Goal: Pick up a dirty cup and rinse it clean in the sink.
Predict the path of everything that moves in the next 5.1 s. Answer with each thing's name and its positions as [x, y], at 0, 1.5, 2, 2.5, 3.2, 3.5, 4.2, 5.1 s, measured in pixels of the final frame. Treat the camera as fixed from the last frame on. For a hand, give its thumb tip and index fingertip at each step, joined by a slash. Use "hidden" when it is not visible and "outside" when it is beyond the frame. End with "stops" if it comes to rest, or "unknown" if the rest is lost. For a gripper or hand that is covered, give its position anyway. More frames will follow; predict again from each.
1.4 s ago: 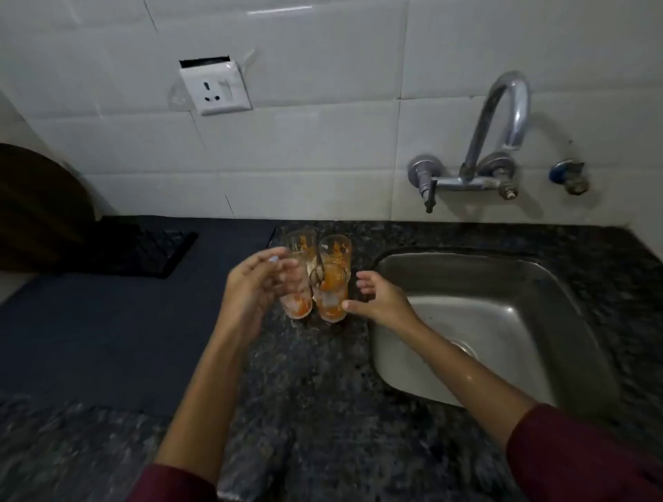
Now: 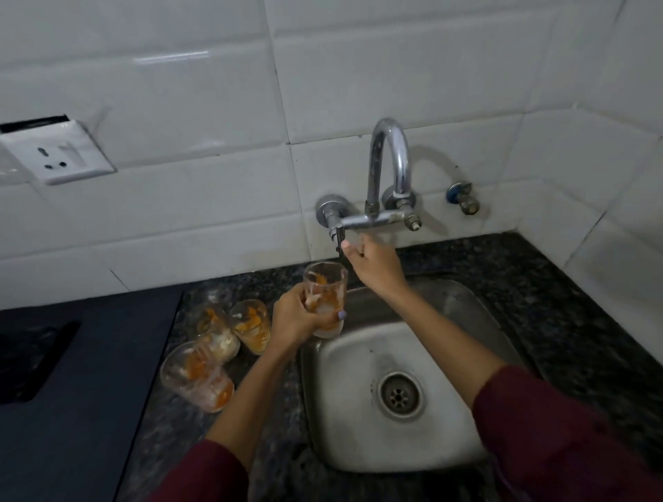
small clear drinking glass: [326, 299] [371, 299] [374, 311] [369, 314] [378, 312] [376, 304] [372, 315] [368, 317]
left hand: [345, 313]/[325, 292] [385, 328]/[376, 296] [365, 290]/[377, 296] [363, 285]/[373, 293] [365, 289]/[371, 288] [364, 280]/[369, 278] [354, 297]/[377, 307] [355, 300]/[371, 308]
right hand: [342, 240]/[352, 249] [383, 313]/[381, 307] [381, 334]/[371, 326] [380, 324]/[365, 310] [382, 349]/[353, 313] [381, 339]/[348, 301] [378, 338]/[359, 327] [383, 330]/[379, 319]

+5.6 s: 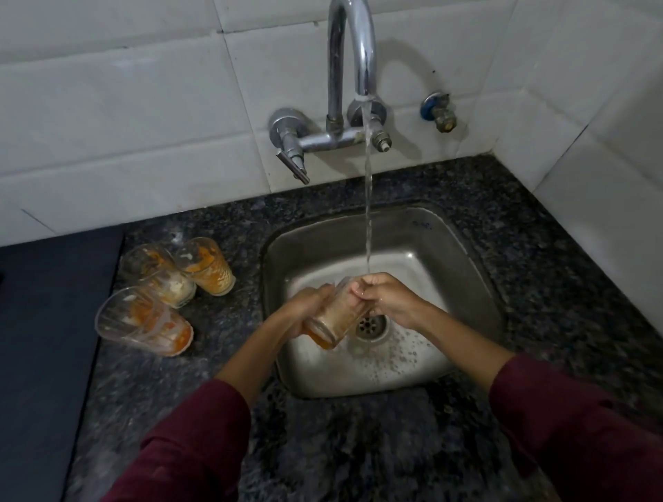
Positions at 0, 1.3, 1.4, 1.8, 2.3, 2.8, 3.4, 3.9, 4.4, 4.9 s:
small clear drinking glass: [338, 313] [363, 280] [362, 280] [362, 277] [352, 278] [351, 274] [363, 263] [359, 268] [370, 290] [369, 272]
left hand: [334, 284]/[340, 301] [379, 297]/[358, 269] [386, 295]/[373, 270] [380, 289]/[362, 263] [374, 286]/[369, 264] [374, 283]/[364, 261] [379, 284]/[353, 246] [378, 278]/[355, 247] [372, 262]/[379, 279] [382, 250]/[385, 264]
right hand: [348, 287]/[345, 293] [363, 256]/[362, 270] [367, 253]/[364, 266] [373, 250]/[368, 260] [370, 244]/[361, 256] [370, 239]/[362, 254] [369, 247]/[362, 255] [366, 247]/[359, 258] [391, 253]/[378, 241] [404, 262]/[393, 252]

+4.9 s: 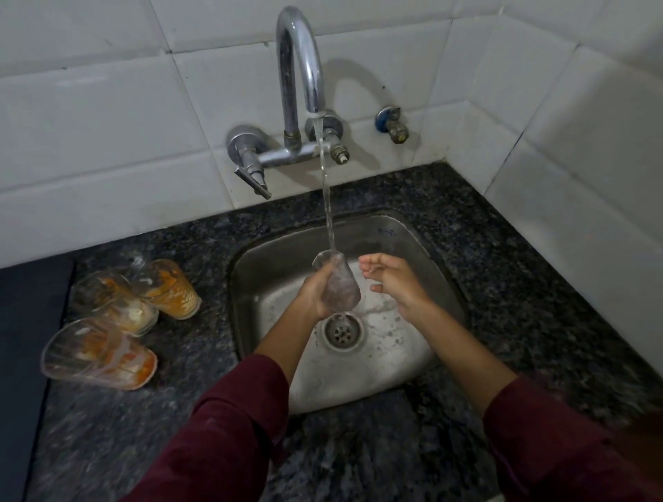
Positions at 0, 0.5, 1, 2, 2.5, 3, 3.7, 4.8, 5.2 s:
small clear drinking glass: [338, 282] [325, 287] [319, 284] [330, 252] [341, 260] [341, 263] [332, 263] [363, 286] [339, 292]
metal tap lever handle: [253, 181] [253, 181] [253, 181] [253, 181] [253, 181] [253, 181] [253, 181] [255, 166] [257, 182]
left hand: [349, 259]/[352, 272] [343, 311]/[328, 268] [304, 239]/[313, 267] [309, 242]/[335, 248] [348, 242]/[362, 251] [350, 299]/[344, 249] [348, 290]/[329, 249] [260, 179]/[246, 164] [347, 338]/[331, 278]
right hand: [370, 269]/[359, 260] [324, 284]/[319, 269] [313, 311]/[310, 253] [309, 266]/[320, 237] [352, 243]/[343, 242] [352, 280]/[351, 255] [319, 281]/[329, 243] [354, 285]/[361, 254] [333, 286]/[343, 251]

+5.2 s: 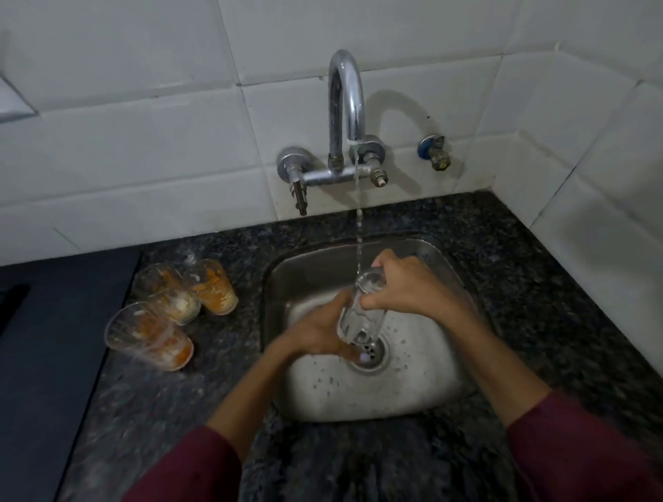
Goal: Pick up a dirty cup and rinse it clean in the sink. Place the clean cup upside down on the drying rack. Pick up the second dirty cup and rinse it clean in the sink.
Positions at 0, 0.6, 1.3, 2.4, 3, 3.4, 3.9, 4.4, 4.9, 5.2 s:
small clear drinking glass: [363, 308] [259, 262] outside outside outside outside hidden hidden hidden hidden
tall clear drinking glass: [149, 337] [149, 337] [149, 337] [149, 337] [150, 337] [201, 301] [259, 282] [270, 292] [312, 299] [331, 280]
left hand: [366, 355]/[358, 294] [237, 299]/[232, 263] outside [79, 352]/[81, 331] [182, 334]/[134, 324] [225, 305]/[184, 275] [277, 288]/[248, 254] [287, 301]/[261, 265] [334, 314]/[322, 272] [354, 288]/[339, 254]
right hand: [357, 301]/[372, 269] [233, 277]/[258, 233] outside [54, 261]/[44, 249] [259, 299]/[252, 293] [298, 244]/[306, 229] [301, 193]/[305, 186] [304, 196]/[293, 170] [334, 280]/[329, 272] [341, 271]/[340, 275]

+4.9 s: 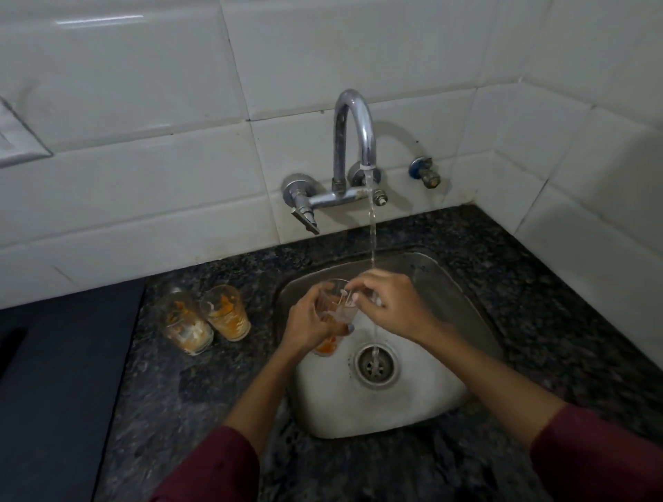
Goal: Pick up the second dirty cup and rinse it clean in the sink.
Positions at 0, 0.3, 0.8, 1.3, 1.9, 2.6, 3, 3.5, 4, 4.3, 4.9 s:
tall clear drinking glass: [331, 315] [347, 295] [343, 289] [344, 282] [353, 286] [357, 298] [357, 302] [349, 300] [365, 334] [365, 337] [363, 331]
left hand: [353, 328]/[336, 288] [370, 300]/[351, 270] [327, 274]/[335, 280] [334, 259]/[340, 268] [335, 262]/[341, 268] [345, 272]/[348, 279] [345, 278]/[349, 286] [334, 299]/[351, 308] [366, 293]/[388, 322] [379, 300]/[395, 326] [381, 321]/[379, 307]
right hand: [354, 294]/[347, 287] [357, 285]/[355, 289] [350, 305]/[348, 303] [350, 293]/[337, 281] [368, 319]/[334, 302] [361, 330]/[326, 304] [365, 333]/[333, 313] [360, 310]/[351, 303] [362, 298]/[363, 303] [369, 304]/[364, 307] [365, 290]/[361, 305]

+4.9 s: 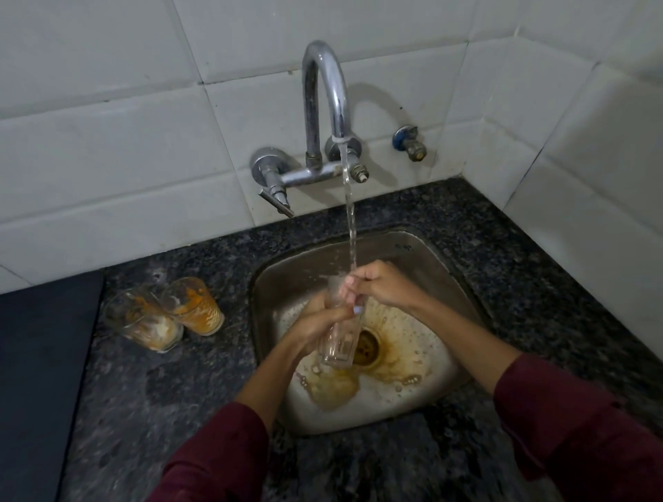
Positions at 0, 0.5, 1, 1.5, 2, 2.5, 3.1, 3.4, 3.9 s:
tall clear drinking glass: [343, 323] [348, 307] [352, 287] [334, 290] [345, 271] [333, 287] [334, 285] [342, 293] [309, 300]
left hand: [362, 311]/[361, 295] [374, 306]/[365, 278] [370, 305]/[343, 279] [358, 295]/[355, 274] [363, 291]/[340, 251] [359, 286]/[351, 261] [362, 286]/[352, 262] [365, 300]/[341, 259] [325, 317]/[345, 268]
right hand: [344, 278]/[341, 294] [356, 269]/[349, 278] [355, 264]/[348, 276] [351, 251]/[344, 265] [343, 246]/[340, 258] [352, 258]/[339, 261] [350, 246]/[343, 261] [355, 253]/[349, 270] [368, 289]/[361, 290]

